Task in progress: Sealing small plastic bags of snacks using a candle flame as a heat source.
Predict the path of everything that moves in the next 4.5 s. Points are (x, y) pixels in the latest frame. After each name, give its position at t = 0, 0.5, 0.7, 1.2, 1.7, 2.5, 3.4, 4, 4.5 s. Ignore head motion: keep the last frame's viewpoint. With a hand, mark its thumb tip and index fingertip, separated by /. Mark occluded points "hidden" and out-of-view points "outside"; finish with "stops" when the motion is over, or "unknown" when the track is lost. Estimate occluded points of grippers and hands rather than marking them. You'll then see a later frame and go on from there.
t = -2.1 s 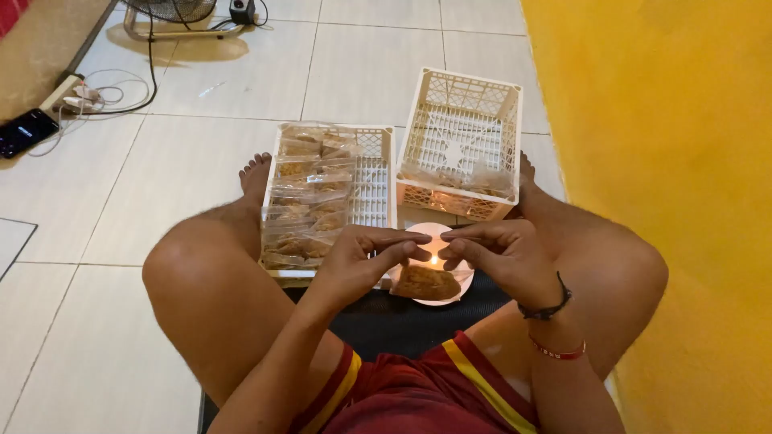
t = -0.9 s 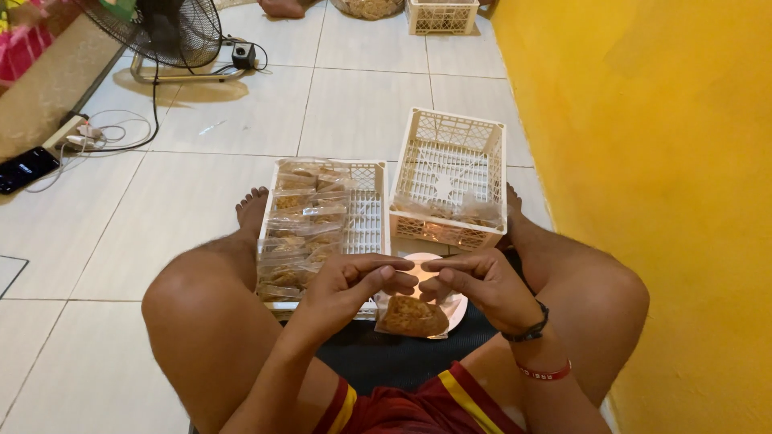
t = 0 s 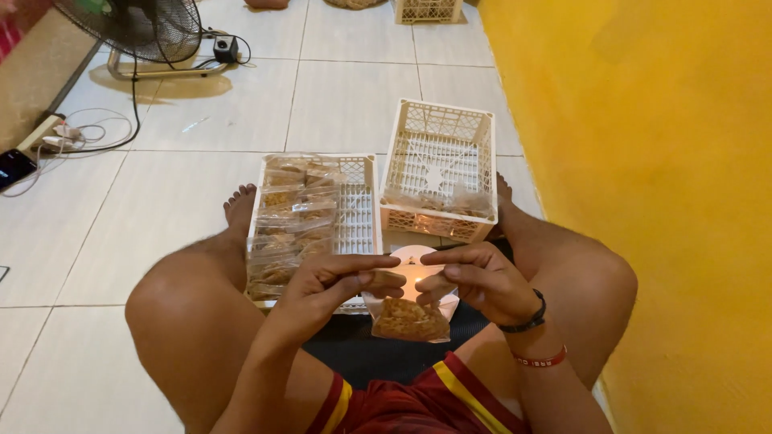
small clear plastic bag of brown snacks: (410, 313) (411, 312) (406, 310) (396, 301) (405, 308) hidden (414, 299) (402, 376) (400, 367)
left hand: (364, 276)/(396, 260) (366, 278)/(397, 281) (376, 281)/(397, 283) (368, 281)/(391, 257) (393, 312)/(392, 285) (399, 321)/(387, 312) (381, 303)/(396, 302) (380, 387)/(383, 377) (367, 389)/(375, 382)
right hand: (453, 269)/(425, 253) (475, 271)/(433, 268) (457, 267)/(430, 273) (434, 285)/(419, 261) (426, 291)/(410, 284) (411, 313)/(401, 299) (421, 324)/(404, 273) (414, 373)/(419, 369) (426, 378)/(419, 373)

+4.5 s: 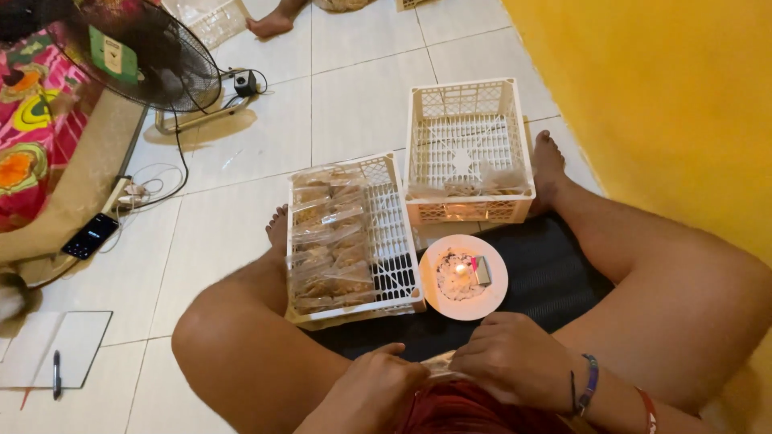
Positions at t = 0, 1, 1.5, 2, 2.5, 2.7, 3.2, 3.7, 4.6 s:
small clear plastic bag of brown snacks: (440, 366) (441, 381) (452, 373) (464, 341) (471, 333) (461, 326) (460, 332) (462, 348) (469, 357)
left hand: (412, 392)/(419, 383) (409, 414)/(414, 402) (406, 406)/(416, 402) (419, 370)/(426, 359) (444, 316)/(454, 319) (438, 305)/(446, 312) (431, 313)/(435, 318) (442, 318)/(433, 310) (463, 348)/(458, 357)
right hand: (467, 375)/(459, 371) (485, 384)/(464, 374) (520, 132)/(521, 117) (539, 159)/(537, 155) (515, 315)/(511, 316) (495, 307)/(496, 309) (487, 311)/(482, 311) (478, 325)/(474, 327) (474, 335)/(460, 329)

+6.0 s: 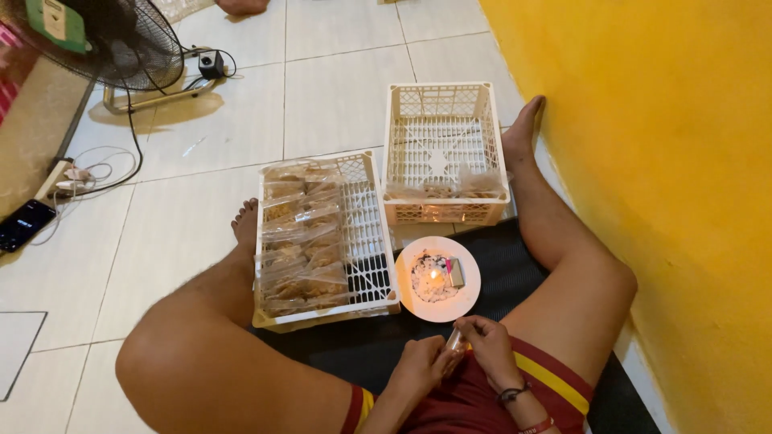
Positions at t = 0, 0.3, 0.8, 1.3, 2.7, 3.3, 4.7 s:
small clear plastic bag of brown snacks: (456, 346) (458, 335) (464, 331) (463, 331) (442, 321) (453, 315) (449, 329)
left hand: (455, 351)/(443, 365) (449, 340)/(444, 350) (454, 340)/(447, 356) (446, 337)/(449, 347) (420, 317)/(423, 325) (425, 304)/(427, 308) (443, 319)/(443, 328)
right hand: (462, 324)/(455, 325) (468, 310)/(460, 311) (476, 302)/(469, 303) (477, 298)/(472, 302) (466, 306)/(464, 309) (467, 290)/(466, 287) (453, 314)/(452, 312)

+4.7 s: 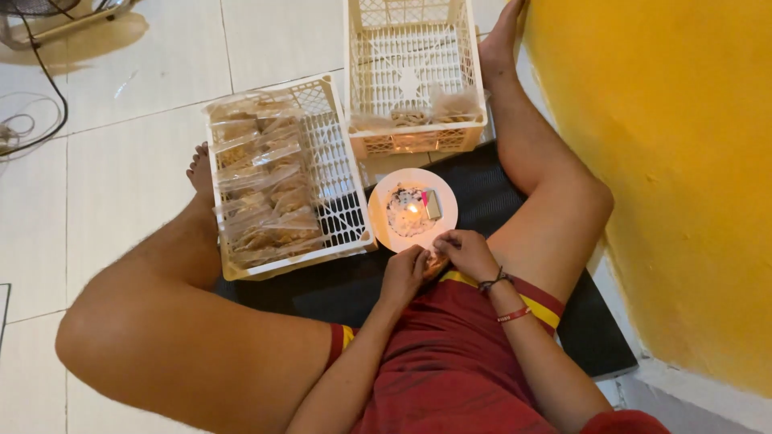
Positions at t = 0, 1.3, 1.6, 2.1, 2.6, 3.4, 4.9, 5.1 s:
small clear plastic bag of brown snacks: (434, 260) (437, 270) (442, 261) (444, 258) (443, 261) (441, 230) stops
left hand: (428, 252)/(429, 260) (437, 261)/(422, 274) (438, 260)/(422, 270) (434, 264)/(430, 271) (425, 270)/(426, 271) (410, 231)/(412, 233) (413, 215)/(413, 218) (410, 215)/(411, 217)
right hand: (438, 246)/(436, 245) (441, 250)/(441, 252) (445, 239)/(446, 240) (452, 234)/(453, 231) (460, 239)/(458, 236) (457, 211)/(456, 207) (451, 191)/(452, 190) (448, 191)/(450, 189)

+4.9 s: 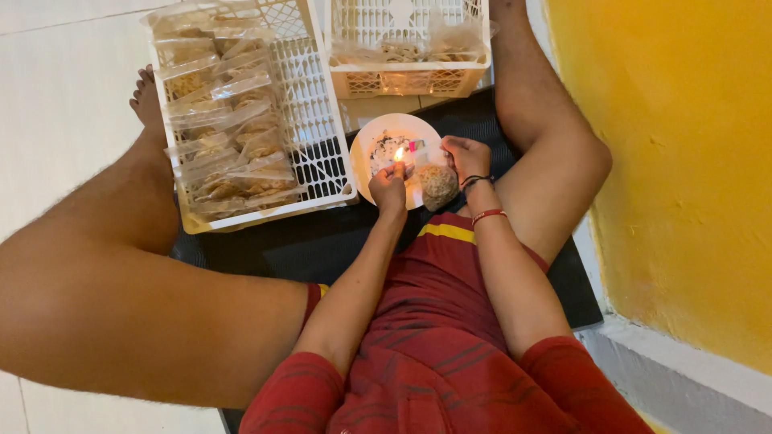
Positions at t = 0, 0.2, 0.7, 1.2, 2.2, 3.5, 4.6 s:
small clear plastic bag of brown snacks: (433, 181) (433, 179) (426, 193) (426, 198) (432, 194) (433, 172) (438, 185)
left hand: (402, 163)/(402, 166) (400, 162)/(400, 165) (395, 199)/(394, 198) (401, 201)/(402, 202) (413, 199)/(409, 197) (399, 165)/(402, 166) (403, 187)/(406, 190)
right hand: (446, 140)/(446, 139) (442, 139)/(444, 138) (441, 172)/(443, 166) (443, 177)/(442, 172) (442, 173)/(441, 166) (433, 129)/(433, 124) (436, 146)/(436, 141)

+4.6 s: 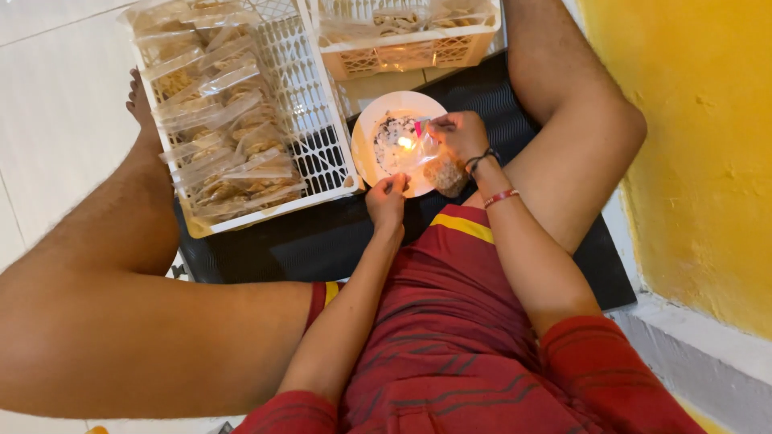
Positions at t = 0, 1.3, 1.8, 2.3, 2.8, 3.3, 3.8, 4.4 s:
left hand: (401, 176)/(405, 178) (409, 179)/(411, 179) (403, 168)/(402, 168) (400, 148)/(399, 149) (397, 167)/(398, 169) (415, 182)/(414, 184) (420, 182)/(418, 189) (406, 182)/(410, 199)
right hand: (432, 127)/(431, 122) (433, 156)/(428, 150) (425, 126)/(423, 121) (430, 110)/(428, 105) (420, 120)/(419, 117) (427, 158)/(426, 154) (431, 157)/(428, 153) (433, 150)/(431, 144)

